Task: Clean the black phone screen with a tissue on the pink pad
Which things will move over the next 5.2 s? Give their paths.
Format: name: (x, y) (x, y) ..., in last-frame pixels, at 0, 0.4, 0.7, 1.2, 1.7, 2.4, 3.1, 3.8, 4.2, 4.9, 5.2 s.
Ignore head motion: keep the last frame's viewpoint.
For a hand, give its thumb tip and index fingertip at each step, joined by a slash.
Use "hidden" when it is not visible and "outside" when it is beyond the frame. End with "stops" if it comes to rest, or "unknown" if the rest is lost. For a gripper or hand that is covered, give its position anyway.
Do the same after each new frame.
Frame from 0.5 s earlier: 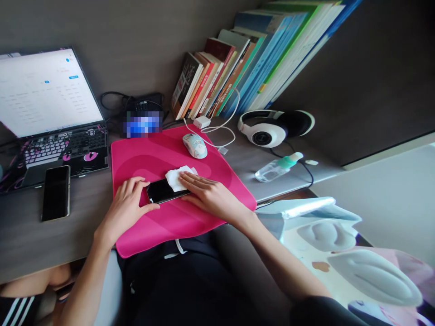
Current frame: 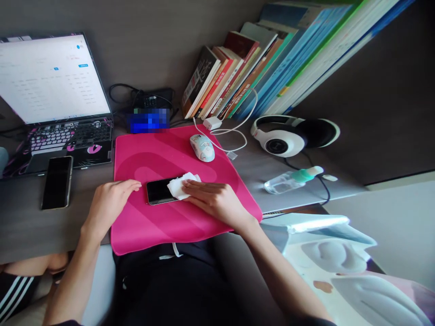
white tissue: (183, 186) (183, 187) (182, 187) (180, 186) (176, 204) (172, 223) (174, 226) (192, 186) (194, 185) (196, 190) (192, 181)
left hand: (136, 185)/(142, 185) (126, 185)/(144, 167) (138, 183)/(143, 169) (135, 181)/(141, 172) (150, 196)/(152, 186) (167, 212)/(179, 206) (175, 216)/(168, 217) (158, 207)/(153, 173) (160, 206)/(155, 181) stops
right hand: (189, 197)/(180, 190) (187, 199)/(181, 191) (192, 192)/(183, 191) (187, 199)/(177, 189) (182, 196)/(175, 203) (181, 208)/(171, 216) (177, 217)/(174, 218) (192, 194)/(183, 192) (186, 197)/(178, 190) (180, 215)/(183, 186) (175, 206)/(179, 179)

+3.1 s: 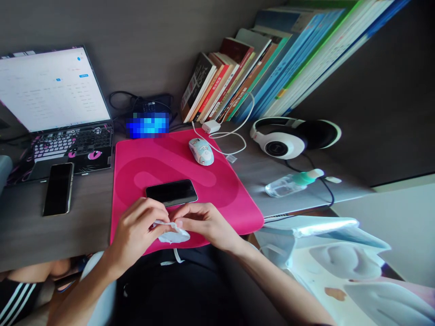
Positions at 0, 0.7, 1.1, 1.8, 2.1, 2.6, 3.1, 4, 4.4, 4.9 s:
white tissue: (173, 233) (191, 192) (193, 190) (195, 195) (191, 186) (191, 187) (192, 197) (178, 194) (173, 197) (164, 196)
left hand: (173, 222)/(166, 224) (158, 212)/(152, 178) (160, 211)/(154, 186) (160, 210)/(153, 186) (160, 210)/(155, 187) (160, 210)/(156, 186) (162, 210)/(156, 188) (161, 210)/(156, 189) (159, 208)/(155, 188) (151, 206)/(153, 181)
right hand: (175, 223)/(173, 224) (191, 200)/(182, 198) (185, 202)/(178, 195) (180, 220)/(181, 192) (175, 211)/(178, 184) (175, 217)/(179, 188) (176, 233)/(179, 196) (163, 228)/(163, 194) (155, 238)/(159, 201) (147, 236)/(150, 200)

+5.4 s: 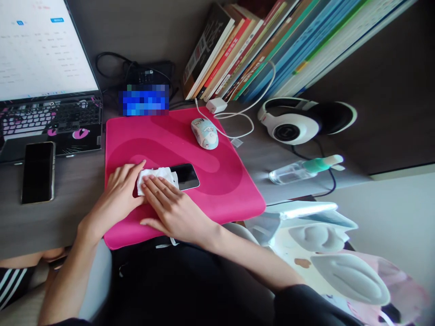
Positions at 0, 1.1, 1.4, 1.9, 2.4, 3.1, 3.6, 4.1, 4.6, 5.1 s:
white tissue: (156, 179) (189, 174) (189, 171) (190, 170) (187, 174) (167, 210) (174, 220) (173, 217) (169, 212) (165, 209)
left hand: (141, 191)/(147, 163) (154, 199)/(154, 170) (143, 195)/(140, 181) (137, 194)/(139, 201) (148, 191)/(148, 192) (164, 195)/(161, 189) (160, 202)/(161, 205) (164, 204)/(162, 210) (170, 205)/(168, 203) (162, 198)/(167, 191)
right hand: (141, 223)/(142, 187) (177, 196)/(176, 175) (178, 191)/(174, 171) (184, 190)/(173, 169) (200, 186)/(182, 176) (181, 194)/(164, 199) (173, 208)/(165, 203) (177, 198)/(170, 211) (171, 217)/(170, 210) (171, 202)/(168, 204)

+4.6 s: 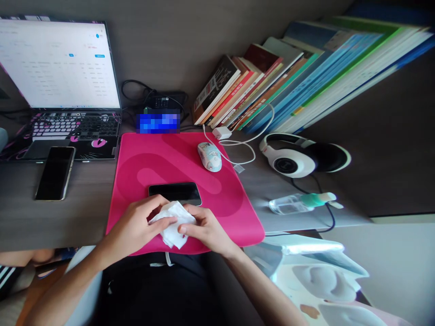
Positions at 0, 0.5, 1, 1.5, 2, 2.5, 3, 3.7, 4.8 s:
white tissue: (173, 224) (170, 221) (173, 222) (172, 216) (175, 210) (175, 206) (173, 218) (174, 227) (193, 199)
left hand: (175, 217)/(172, 215) (168, 210)/(173, 203) (168, 209)/(172, 209) (169, 207)/(168, 194) (168, 203)/(174, 200) (171, 206)/(179, 206) (161, 205)/(171, 203) (165, 215)/(178, 220) (167, 208)/(162, 186)
right hand: (175, 229)/(174, 223) (176, 215)/(172, 217) (176, 214)/(172, 212) (178, 216)/(169, 207) (183, 205)/(170, 206) (195, 198)/(174, 209) (181, 211)/(173, 206) (174, 222)/(173, 219) (184, 224)/(183, 198)

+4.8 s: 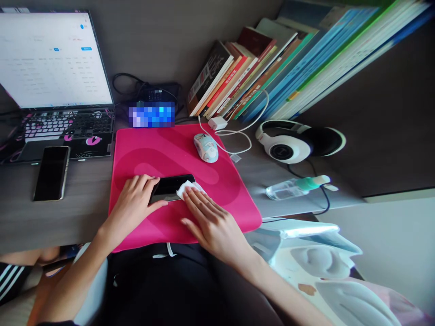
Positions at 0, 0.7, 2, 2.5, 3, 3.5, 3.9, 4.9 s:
white tissue: (190, 190) (169, 177) (213, 178) stops
left hand: (164, 200)/(158, 179) (157, 201)/(159, 178) (156, 199)/(154, 170) (157, 204)/(153, 177) (153, 199)/(157, 184) (151, 198)/(158, 183) (149, 199)/(157, 184) (143, 202)/(157, 194)
right hand: (181, 215)/(179, 190) (163, 201)/(162, 181) (244, 191)/(259, 167) (241, 199)/(234, 187) (180, 195)/(172, 181) (177, 193)/(173, 179) stops

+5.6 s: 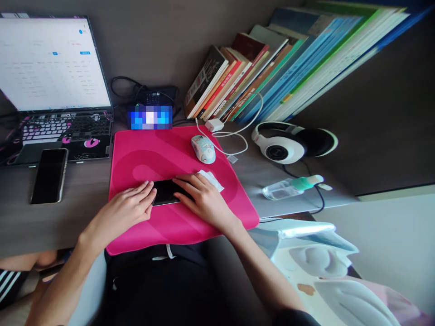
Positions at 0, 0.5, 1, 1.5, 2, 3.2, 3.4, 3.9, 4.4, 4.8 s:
white tissue: (211, 179) (211, 179) (211, 179) (211, 179) (206, 178) (189, 180) (192, 187) (189, 180) (184, 180) (184, 190)
clear screen protector: (167, 191) (168, 191) (167, 187) (147, 160) (139, 162) stops
left hand: (143, 203)/(158, 196) (145, 202)/(157, 191) (154, 199)/(159, 184) (126, 172)/(132, 166) (146, 183)/(150, 168) (158, 205)/(155, 180) stops
right hand: (176, 194)/(170, 181) (177, 193)/(170, 181) (179, 190)/(175, 177) (183, 185)/(181, 163) (205, 195)/(194, 177) (190, 199)/(182, 178) (186, 211)/(185, 187) (169, 210)/(180, 178) (165, 212)/(174, 178) (160, 226)/(174, 189)

